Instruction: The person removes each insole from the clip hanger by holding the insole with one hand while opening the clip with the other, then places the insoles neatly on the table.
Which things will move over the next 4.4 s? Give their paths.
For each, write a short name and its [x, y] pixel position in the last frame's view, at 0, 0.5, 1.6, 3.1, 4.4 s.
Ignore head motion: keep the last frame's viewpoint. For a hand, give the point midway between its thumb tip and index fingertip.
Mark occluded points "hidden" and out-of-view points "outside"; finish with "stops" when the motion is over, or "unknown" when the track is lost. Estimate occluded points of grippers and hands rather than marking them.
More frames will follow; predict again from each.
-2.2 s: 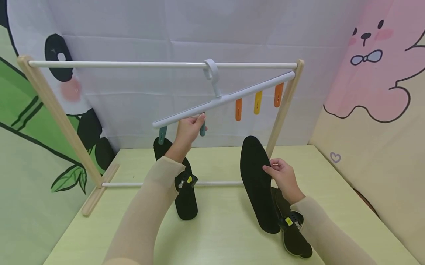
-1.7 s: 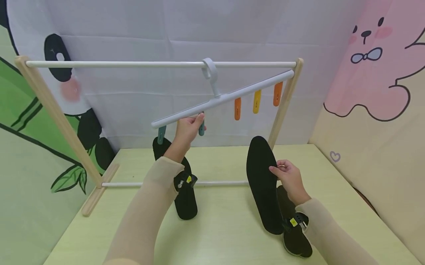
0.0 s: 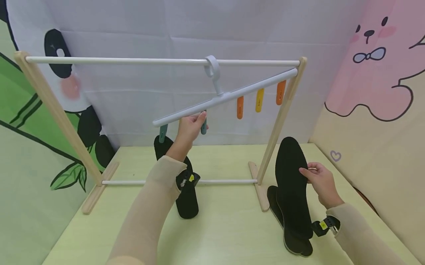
black insole: [293, 187] [296, 189] [304, 196] [309, 206] [307, 208]
right hand: [295, 168] [299, 169] [301, 174] [305, 183] [303, 185]

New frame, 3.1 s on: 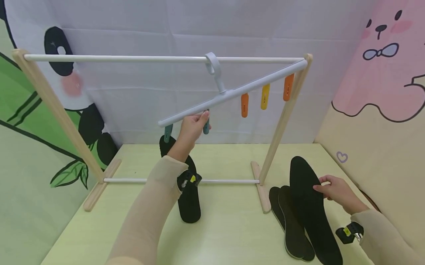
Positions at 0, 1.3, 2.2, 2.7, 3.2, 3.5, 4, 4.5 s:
right hand: [309, 185] [307, 188] [304, 190] [303, 190] [304, 192] [304, 194] [309, 195] [309, 197]

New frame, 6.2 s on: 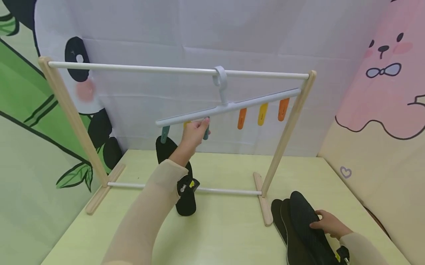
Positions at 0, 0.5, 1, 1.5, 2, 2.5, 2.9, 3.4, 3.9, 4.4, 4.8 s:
black insole: [177, 176] [177, 176] [177, 176] [177, 176] [177, 176] [177, 176] [188, 180] [191, 185] [206, 192] [215, 192] [216, 194]
white hanger with colored clips: [228, 107] [220, 108] [221, 106] [221, 106] [221, 107] [221, 107] [230, 108] [238, 107] [244, 108] stops
left hand: [203, 125] [198, 125] [191, 136] [134, 116] [153, 124] [156, 123] [165, 131] [176, 142] [185, 147] [190, 149] [190, 147]

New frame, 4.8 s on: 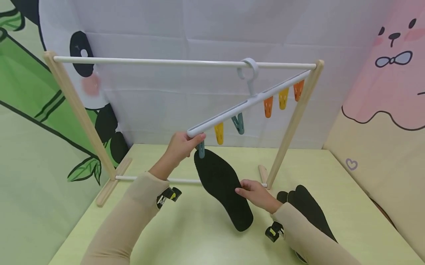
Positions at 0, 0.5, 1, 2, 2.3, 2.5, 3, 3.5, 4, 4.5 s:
left hand: [196, 141] [197, 141] [195, 137] [194, 131] stops

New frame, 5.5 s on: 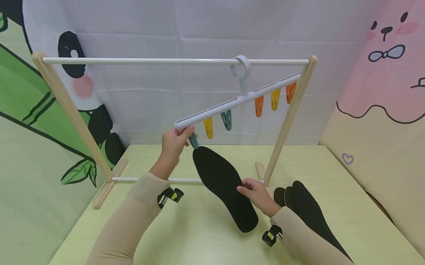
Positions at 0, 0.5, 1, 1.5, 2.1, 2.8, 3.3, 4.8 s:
black insole: [224, 186] [228, 186] [238, 184] [258, 180] [260, 179] [268, 181] [267, 184] [273, 187]
white hanger with colored clips: [243, 98] [240, 98] [237, 98] [236, 98] stops
left hand: [188, 130] [185, 127] [175, 119] [174, 115] stops
right hand: [230, 186] [234, 186] [244, 185] [261, 181] [265, 180] [272, 182] [271, 185] [278, 188]

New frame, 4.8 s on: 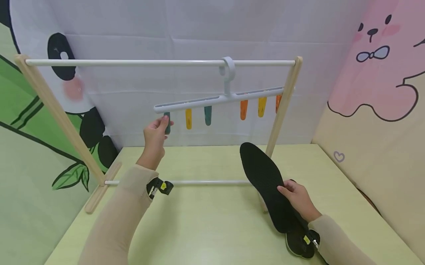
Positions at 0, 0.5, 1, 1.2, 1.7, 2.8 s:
black insole: [267, 185] [273, 186] [281, 188] [285, 188] [291, 191] hidden
right hand: [271, 187] [277, 188] [286, 190] [289, 191] [296, 193] unknown

